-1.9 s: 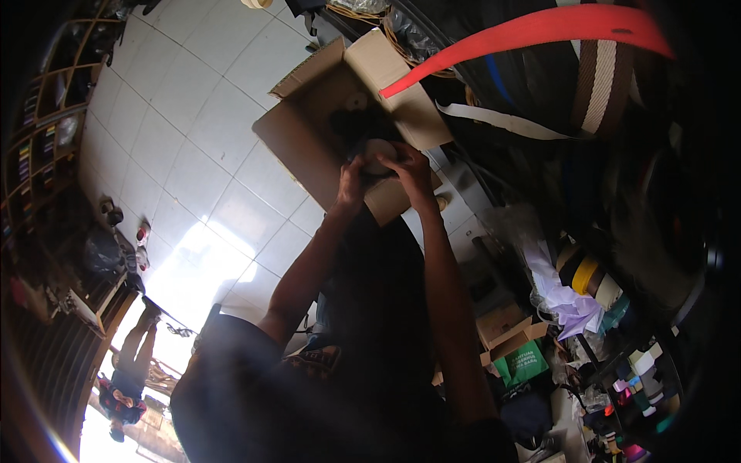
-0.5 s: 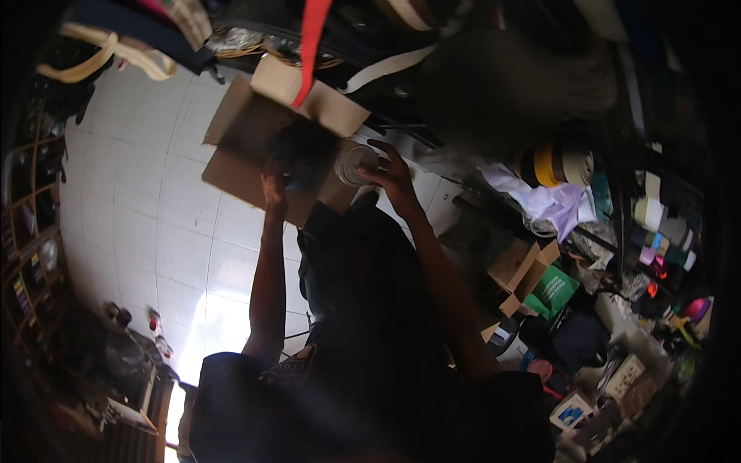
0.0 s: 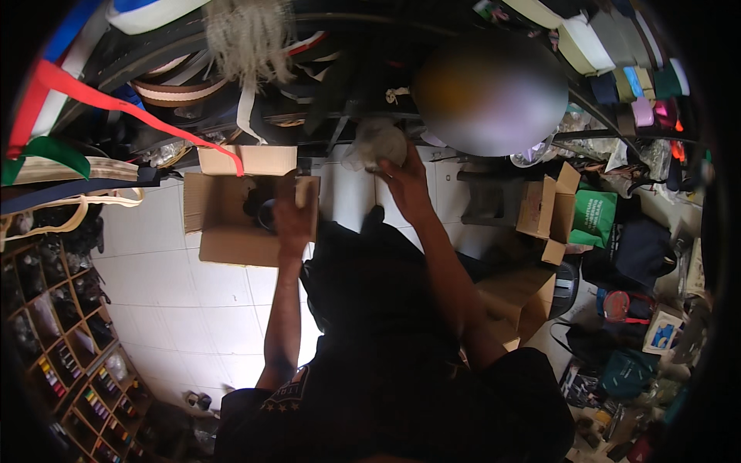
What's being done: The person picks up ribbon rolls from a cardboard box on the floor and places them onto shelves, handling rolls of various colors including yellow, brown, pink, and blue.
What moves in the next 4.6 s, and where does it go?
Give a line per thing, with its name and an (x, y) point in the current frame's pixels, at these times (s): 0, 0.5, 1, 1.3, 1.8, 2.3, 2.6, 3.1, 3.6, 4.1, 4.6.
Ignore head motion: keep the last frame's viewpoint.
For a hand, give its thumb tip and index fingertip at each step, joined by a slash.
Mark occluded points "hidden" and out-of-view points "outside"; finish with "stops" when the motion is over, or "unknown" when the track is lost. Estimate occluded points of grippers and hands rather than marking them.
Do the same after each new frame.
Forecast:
light gray ribbon roll: (383, 145) (405, 92) (401, 89) (392, 74) (395, 73) (390, 73) (393, 79) stops
navy blue ribbon roll: (275, 201) (275, 201) (275, 201) (275, 201) (275, 201) (275, 201) (275, 201) (275, 201) (276, 201) (248, 200) (216, 213)
left hand: (314, 190)/(294, 170) (377, 130)/(369, 88) (369, 132)/(367, 92) (368, 133)/(364, 98) (381, 140)/(362, 99) (357, 154)/(357, 136) (265, 205)/(270, 201) (278, 203)/(266, 197) (300, 188)/(297, 181) (265, 201)/(250, 191) (236, 229)/(215, 205)
right hand: (382, 161)/(392, 132) (377, 101)/(422, 83) (375, 103)/(422, 83) (371, 90)/(416, 69) (369, 88)/(417, 72) (365, 99)/(418, 77) (378, 111)/(421, 96) (377, 179)/(388, 170) (386, 197)/(390, 190) (333, 199)/(333, 190) (244, 217)/(215, 181)

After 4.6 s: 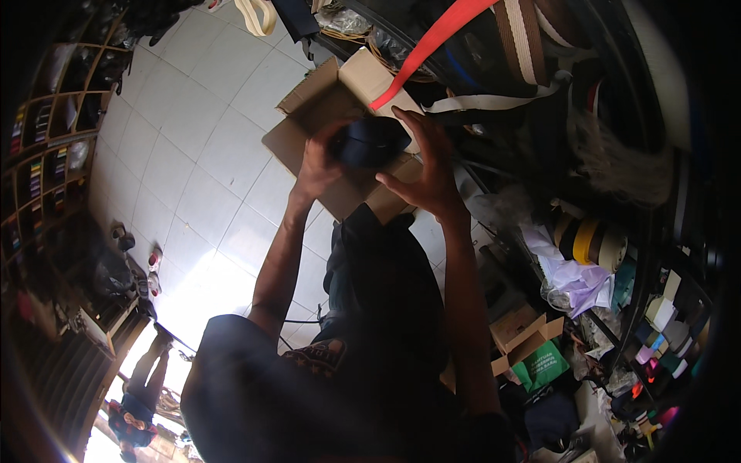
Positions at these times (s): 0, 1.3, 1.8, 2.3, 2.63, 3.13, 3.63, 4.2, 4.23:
navy blue ribbon roll: (370, 142) (479, 206) (620, 374) (613, 426) (593, 458) (599, 415) (594, 386) (593, 393) (591, 394)
left hand: (347, 160)/(351, 120) (400, 190)/(414, 119) (474, 215)/(496, 136) (536, 276)/(548, 210) (554, 332)/(587, 279) (572, 306)/(573, 268) (571, 295)/(566, 265) (580, 307)/(575, 278) (578, 310)/(574, 280)
right hand: (382, 167)/(396, 113) (427, 174)/(447, 133) (482, 221)/(534, 174) (551, 280)/(586, 258) (572, 324)/(601, 311) (594, 307)/(606, 288) (581, 305)/(589, 289) (575, 320)/(586, 304) (575, 319)/(585, 303)

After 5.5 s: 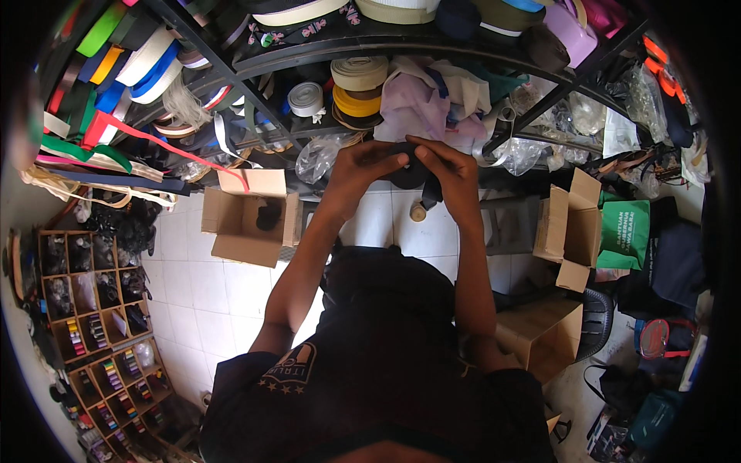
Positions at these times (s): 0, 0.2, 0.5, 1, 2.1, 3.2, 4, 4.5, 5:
navy blue ribbon roll: (409, 166) (412, 165) (422, 184) (409, 181) (323, 228) (370, 196) (378, 154) (362, 142) (328, 148)
left hand: (404, 159)/(399, 149) (405, 164)/(402, 151) (416, 184)/(408, 163) (406, 183)/(397, 166) (314, 232)/(318, 213) (351, 187)/(357, 179) (371, 157)/(369, 154) (351, 146)/(351, 141) (319, 152)/(324, 141)
right hand: (417, 153)/(411, 139) (423, 152)/(419, 141) (428, 168)/(425, 158) (425, 171)/(426, 155) (333, 219)/(335, 203) (375, 179)/(372, 168) (390, 151)/(388, 138) (375, 143)/(377, 125) (336, 149)/(341, 132)

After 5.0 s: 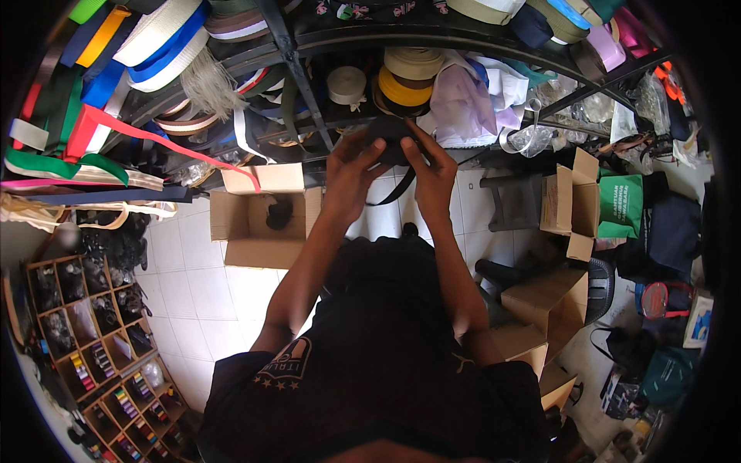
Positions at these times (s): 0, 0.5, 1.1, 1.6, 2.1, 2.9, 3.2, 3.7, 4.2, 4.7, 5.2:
navy blue ribbon roll: (390, 140) (388, 152) (409, 150) (438, 146) (437, 138) (438, 70) (439, 63) (413, 55) (402, 52) (404, 54) (412, 45)
left hand: (384, 145)/(376, 132) (385, 150)/(378, 141) (415, 149)/(404, 137) (439, 155)/(420, 130) (448, 162)/(414, 127) (426, 86)/(404, 49) (432, 86)/(405, 49) (413, 61)/(388, 41) (409, 52)/(387, 39) (410, 56)/(388, 41) (389, 113)/(367, 102)
right hand: (404, 142)/(404, 124) (402, 150)/(404, 132) (425, 146)/(424, 130) (451, 134)/(441, 120) (449, 154)/(453, 129) (431, 87)/(450, 53) (434, 76)/(445, 53) (414, 53)/(420, 44) unknown

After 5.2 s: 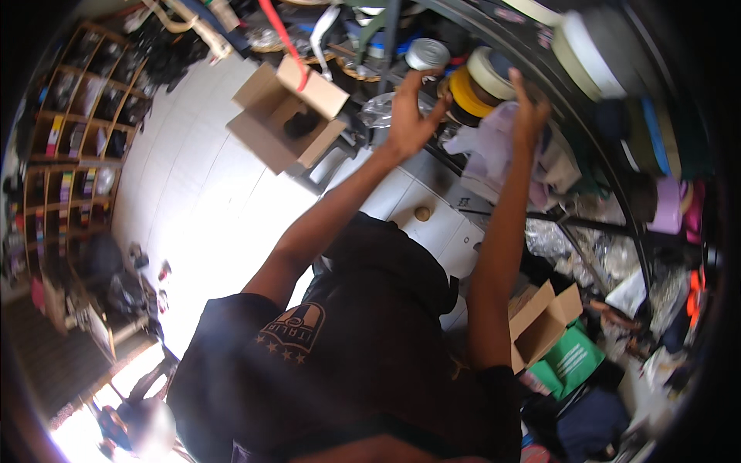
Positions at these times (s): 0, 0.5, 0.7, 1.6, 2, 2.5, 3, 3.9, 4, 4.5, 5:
dark green ribbon roll: (295, 127) (295, 127) (295, 127) (303, 141) (281, 120) (335, 114) (434, 58) hidden hidden hidden hidden
left hand: (442, 96)/(431, 73) (326, 164)/(327, 162) (315, 140)/(315, 137) (308, 144)/(302, 130) (290, 132)/(279, 109) (336, 144)/(342, 94) (422, 76)/(424, 37) (310, 140)/(307, 140) (310, 143)/(304, 141) (324, 140)/(312, 120) (317, 136)/(311, 136)
right hand: (509, 70)/(517, 71) (427, 168)/(431, 167) (390, 197)/(394, 196) (351, 251)/(361, 253) (341, 230)/(349, 230) (348, 148)/(366, 135) (418, 72)/(450, 69) (372, 159)/(380, 151) (352, 189)/(359, 180) (336, 245)/(344, 242) (335, 237)/(343, 236)

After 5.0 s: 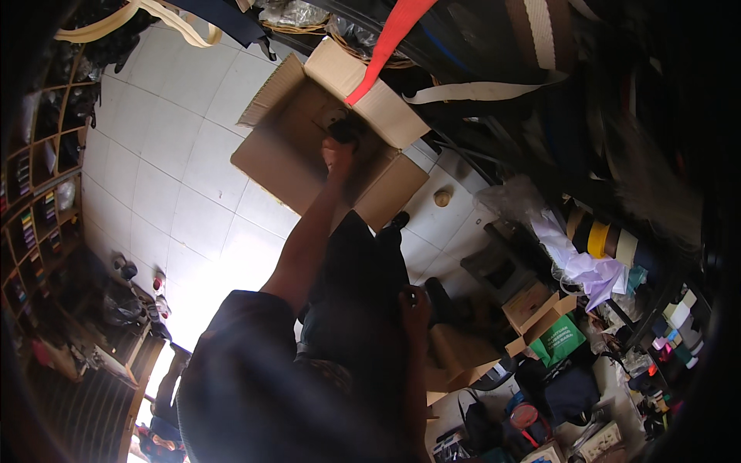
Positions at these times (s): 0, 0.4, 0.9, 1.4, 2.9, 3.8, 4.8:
small black ribbon roll: (344, 132) (367, 172) (389, 237) (418, 254) (485, 339) (475, 344) (521, 335)
left hand: (352, 143)/(343, 141) (368, 174)/(364, 163) (390, 245)/(390, 227) (417, 269)/(416, 249) (492, 330)/(491, 315) (490, 328)/(478, 320) (533, 313)/(514, 305)
right hand: (402, 294)/(407, 288) (408, 243)/(415, 230) (396, 248)/(409, 223) (424, 271)/(436, 247) (488, 343)/(493, 331) (473, 347)/(483, 335) (508, 338)/(531, 325)

